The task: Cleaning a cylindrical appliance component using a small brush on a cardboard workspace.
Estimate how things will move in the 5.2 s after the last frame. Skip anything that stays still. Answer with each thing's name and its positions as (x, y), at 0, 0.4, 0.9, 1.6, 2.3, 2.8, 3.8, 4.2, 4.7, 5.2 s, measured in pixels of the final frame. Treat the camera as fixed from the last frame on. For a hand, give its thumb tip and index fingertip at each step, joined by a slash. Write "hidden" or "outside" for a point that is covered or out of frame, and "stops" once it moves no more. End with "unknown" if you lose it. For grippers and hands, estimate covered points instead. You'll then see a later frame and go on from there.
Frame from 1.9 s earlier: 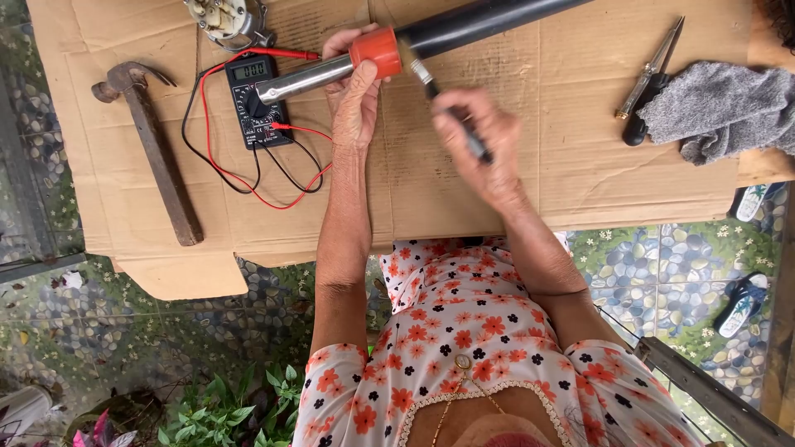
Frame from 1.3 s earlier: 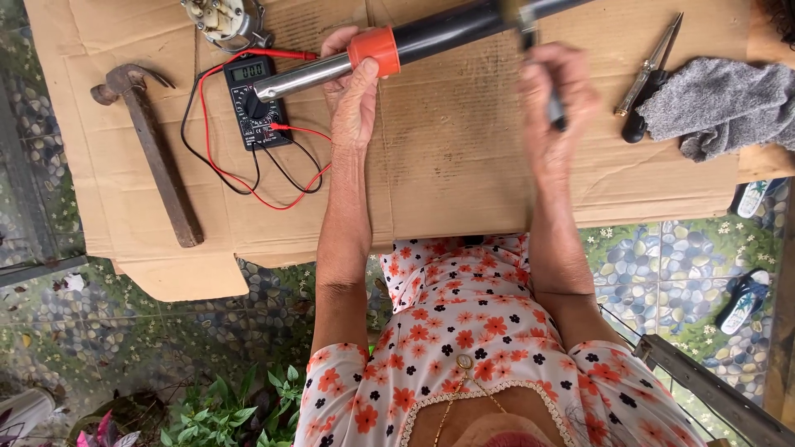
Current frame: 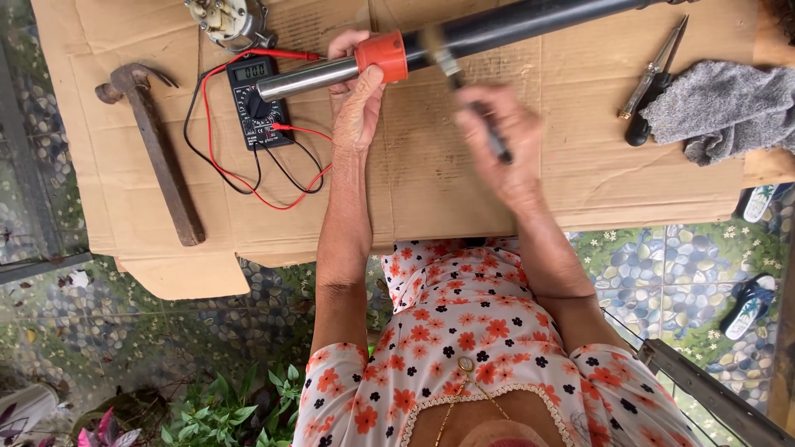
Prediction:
left hand: (378, 71)/(361, 41) (386, 72)/(365, 31) (388, 71)/(369, 32) (384, 64)/(366, 33) (384, 74)/(377, 41) (354, 54)/(347, 32) (355, 56)/(339, 30) (357, 58)/(342, 32) (351, 55)/(334, 32) (350, 50)/(335, 33)
right hand: (460, 114)/(459, 99) (596, 58)/(596, 53) (492, 79)/(487, 73) (456, 95)/(451, 98) outside/(474, 15) (672, 27)/(666, 33) (689, 61)/(676, 70) (658, 73)/(651, 79) (644, 67)/(637, 81) (638, 56)/(634, 68)

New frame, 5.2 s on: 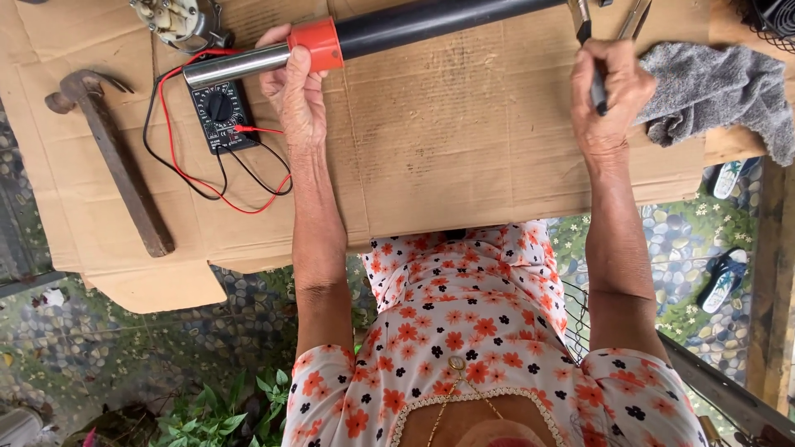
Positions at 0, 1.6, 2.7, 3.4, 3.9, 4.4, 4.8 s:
left hand: (302, 49)/(287, 32) (301, 55)/(280, 30) (304, 69)/(270, 27) (302, 66)/(272, 42) stops
right hand: (589, 46)/(587, 58) (646, 30)/(644, 34) (661, 5)/outside (666, 33)/(639, 62) (631, 54)/(621, 68) unknown

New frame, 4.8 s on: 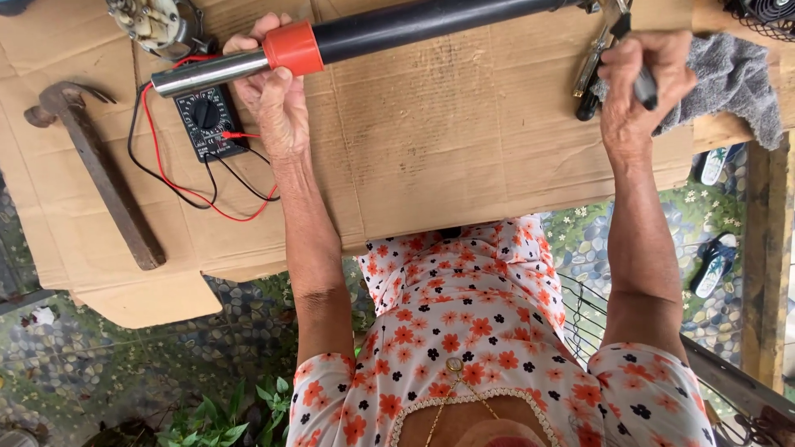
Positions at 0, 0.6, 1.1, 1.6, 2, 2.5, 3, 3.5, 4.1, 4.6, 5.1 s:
left hand: (287, 70)/(253, 48) (287, 74)/(250, 53) (278, 86)/(255, 70) (225, 81)/(253, 95) (227, 79)/(253, 98) (211, 82)/(241, 100) (211, 104)/(231, 107) (198, 103)/(227, 110) (202, 85)/(241, 74) (238, 79)/(248, 89) (241, 84)/(251, 90)
right hand: (627, 45)/(622, 50) (641, 22)/(632, 31) (640, 11)/(632, 19) (605, 11)/(601, 13) (566, 104)/(574, 108) (572, 81)/(578, 89) (587, 38)/(586, 42) (609, 26)/(597, 38) (593, 24)/(589, 29) (597, 57)/(594, 70) (566, 76)/(565, 89)

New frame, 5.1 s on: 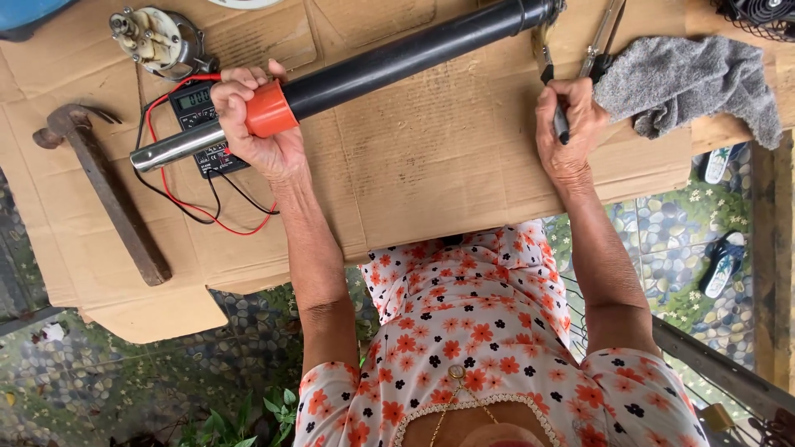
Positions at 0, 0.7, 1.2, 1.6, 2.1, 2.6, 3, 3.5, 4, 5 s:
right hand: (559, 83)/(558, 96) (582, 68)/(581, 76) (569, 68)/(565, 77) (580, 41)/(576, 49) (581, 39)/(573, 43) (572, 34)/(562, 43) (543, 95)/(541, 101) (586, 12)/(574, 29) unknown

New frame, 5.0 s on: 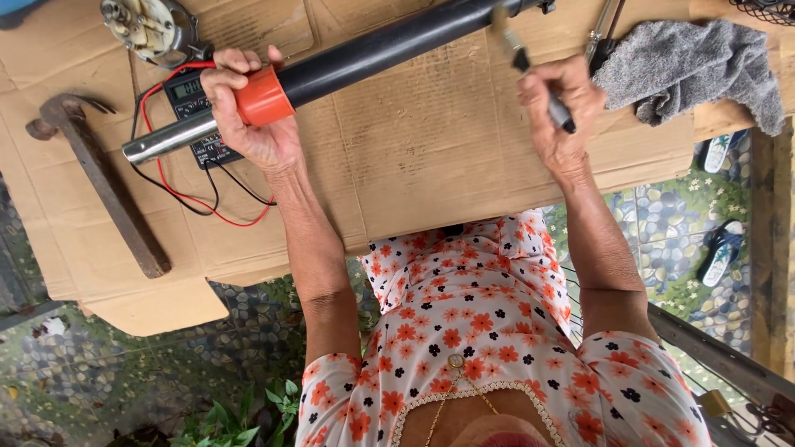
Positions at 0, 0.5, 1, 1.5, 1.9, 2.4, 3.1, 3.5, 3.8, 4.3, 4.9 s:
left hand: (222, 88)/(240, 91) (184, 111)/(216, 99) (163, 141)/(224, 108) (236, 83)/(238, 87) (214, 113)/(225, 108) (217, 87)/(231, 97) (220, 87)/(234, 96) (226, 90)/(237, 99) (226, 90)/(237, 98) (228, 93)/(238, 102) (216, 92)/(239, 104)
right hand: (545, 66)/(544, 69) (569, 36)/(567, 44) (584, 34)/(582, 40) (583, 47)/(585, 54) (555, 39)/(563, 39) (558, 71)/(561, 73) (543, 95)/(544, 101) (582, 34)/(575, 44) (596, 71)/(590, 76) (579, 80)/(579, 85) (602, 25)/(597, 37)

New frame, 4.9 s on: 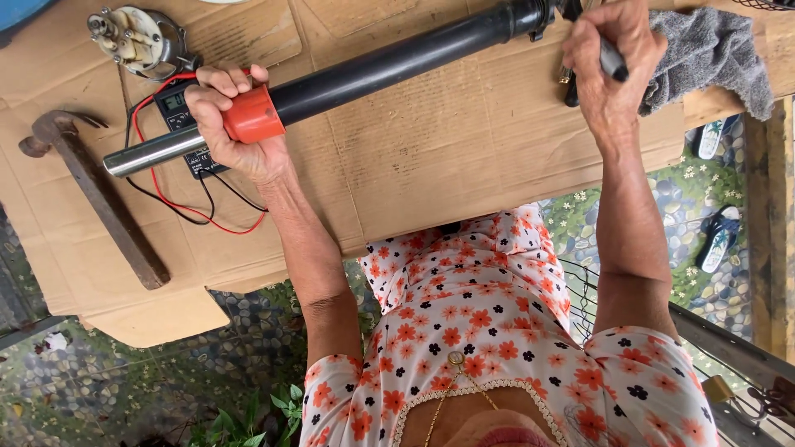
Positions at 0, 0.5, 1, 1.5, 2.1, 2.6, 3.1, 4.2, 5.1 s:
left hand: (201, 101)/(225, 111) (232, 84)/(236, 92) (213, 93)/(221, 102) (225, 88)/(226, 102) (231, 85)/(232, 100) (232, 86)/(232, 99) (232, 84)/(236, 94) (226, 90)/(233, 93) (247, 67)/(264, 77)
right hand: (586, 14)/(582, 27) (578, 24)/(580, 36) (603, 24)/(599, 31) (556, 36)/(554, 44) (571, 41)/(562, 49) (514, 59)/(506, 63) (490, 64)/(483, 71) (517, 52)/(520, 57) (509, 59)/(514, 62)

